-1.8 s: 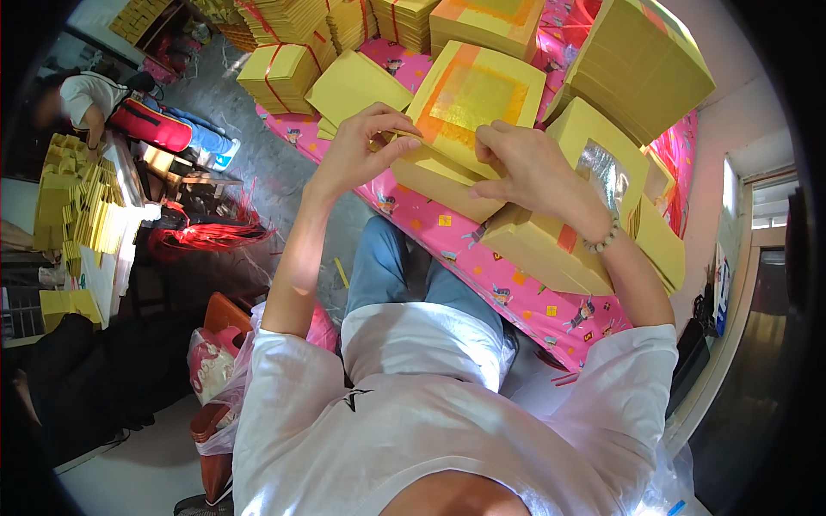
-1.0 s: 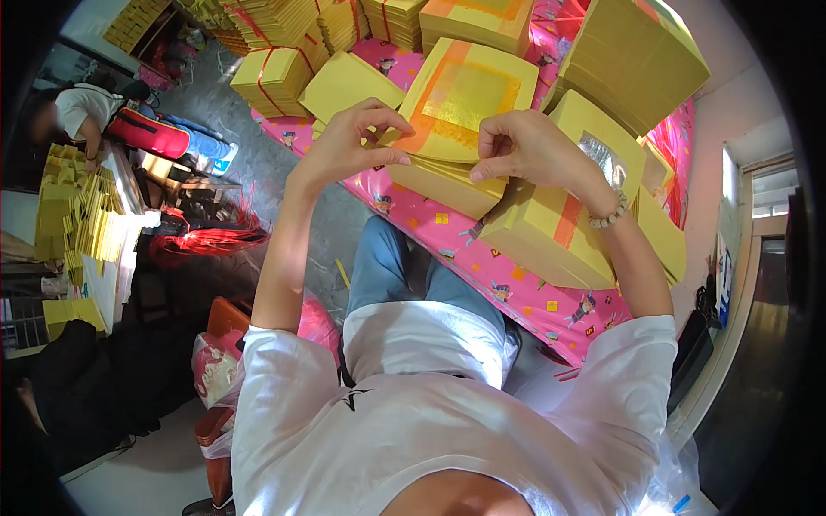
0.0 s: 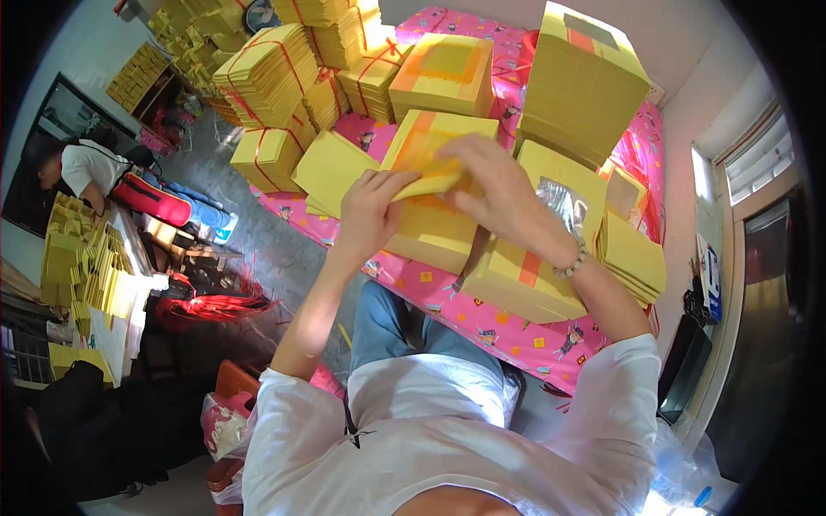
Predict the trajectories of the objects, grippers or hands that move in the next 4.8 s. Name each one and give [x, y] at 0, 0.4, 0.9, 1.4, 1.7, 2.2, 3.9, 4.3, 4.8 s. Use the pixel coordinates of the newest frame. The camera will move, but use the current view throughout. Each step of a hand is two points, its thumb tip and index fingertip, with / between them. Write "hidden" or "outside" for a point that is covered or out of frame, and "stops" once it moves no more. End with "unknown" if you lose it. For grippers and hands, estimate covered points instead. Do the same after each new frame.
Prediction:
yellow joss paper bunch with gold foil: [439, 161] [428, 156] [437, 152] [450, 151] [451, 157] [452, 161] [438, 179] [432, 176] [425, 164]
left hand: [401, 191]/[410, 173] [399, 182]/[408, 171] [433, 181]/[415, 139] [430, 141]/[444, 135] [435, 140]/[447, 138] [439, 140]/[446, 132] [413, 171]/[417, 152] [408, 156]/[415, 145] [402, 143]/[410, 129]
right hand: [455, 192]/[456, 153] [453, 182]/[471, 109] [449, 197]/[445, 145] [464, 157]/[467, 136] [468, 151]/[469, 142] [468, 155]/[468, 144] [481, 139]/[490, 161] [463, 172]/[465, 180] [456, 178]/[461, 188]

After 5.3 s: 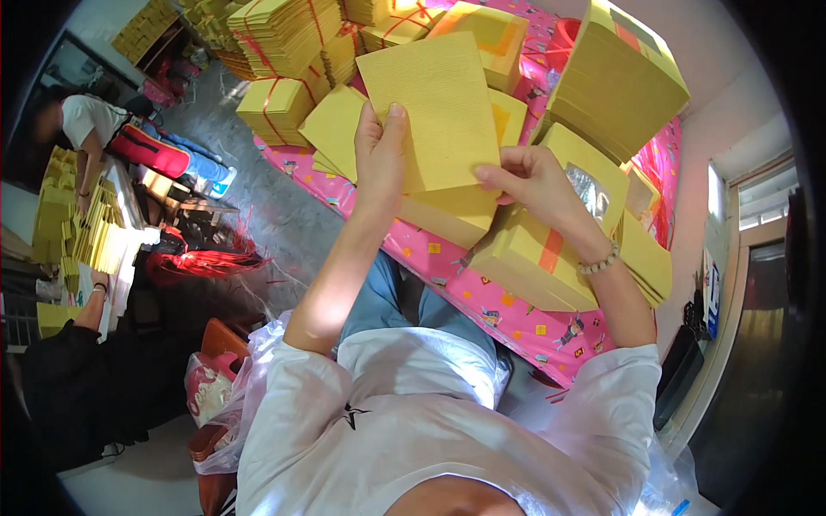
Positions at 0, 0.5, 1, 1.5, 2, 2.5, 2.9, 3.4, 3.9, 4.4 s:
yellow joss paper bunch with gold foil: [434, 114] [424, 147] [343, 121] [353, 128] [345, 127] stops
yellow joss paper bunch with gold foil: hidden hidden [453, 139] [452, 142] [453, 141] [453, 137] [462, 131] [456, 132] [477, 125] [479, 124]
left hand: [400, 105]/[407, 93] [395, 135]/[404, 118] [323, 121]/[329, 119] [337, 134]/[320, 146] [333, 144]/[317, 138] [396, 188]/[390, 160] [432, 178]/[445, 159] [424, 153]/[435, 133] [446, 149]/[423, 106] [464, 136]/[450, 96]
right hand: [479, 172]/[482, 181] [472, 114]/[472, 126] [483, 210]/[484, 185] [472, 220]/[483, 195] [473, 202]/[482, 200] [472, 197]/[483, 198] [478, 182]/[488, 171] [482, 152]/[514, 90] [474, 170]/[474, 120] [483, 137]/[487, 110]

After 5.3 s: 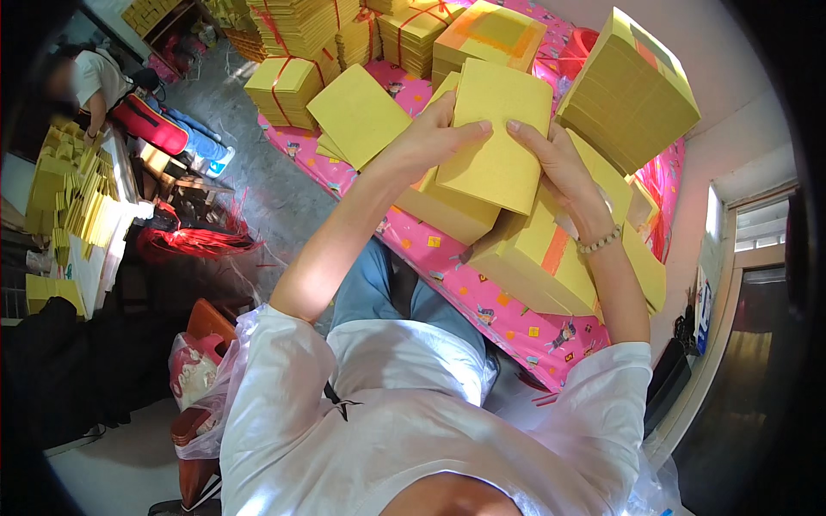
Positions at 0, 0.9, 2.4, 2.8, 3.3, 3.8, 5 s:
yellow joss paper bunch with gold foil: [496, 134] [501, 128] [491, 146] [493, 146] [494, 161] [476, 155] [444, 131]
left hand: [494, 124]/[491, 102] [476, 120]/[476, 94] [472, 116]/[478, 106] [469, 119]/[474, 98] [459, 144]/[461, 121] [448, 128]/[455, 107] [417, 116]/[420, 100]
right hand: [512, 123]/[503, 117] [504, 140]/[513, 105] [516, 117]/[505, 119] [504, 159]/[499, 153] [531, 136]/[522, 124] [510, 157]/[503, 166] [481, 183]/[483, 193]

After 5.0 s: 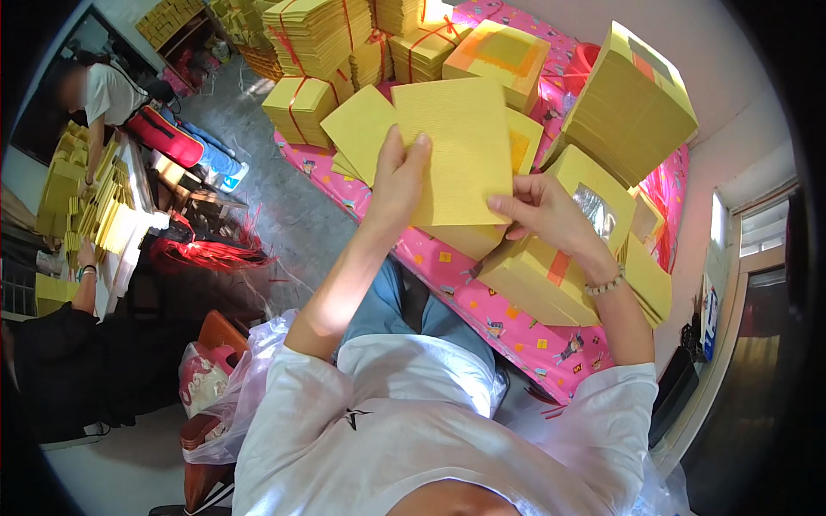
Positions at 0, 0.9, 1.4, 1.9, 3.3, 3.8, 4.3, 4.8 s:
yellow joss paper bunch with gold foil: [454, 151] [409, 185] [375, 129] [379, 133] [379, 130] [376, 123] stops
left hand: [429, 136]/[431, 120] [372, 171]/[378, 155] [358, 131]/[357, 127] [358, 139]/[330, 121] [402, 120]/[394, 100] [423, 206]/[429, 171] [423, 206]/[431, 174] [428, 208]/[429, 179]
right hand: [490, 200]/[491, 209] [484, 168]/[482, 171] [509, 183]/[506, 174] [492, 221]/[500, 201] [491, 213]/[498, 215] stops

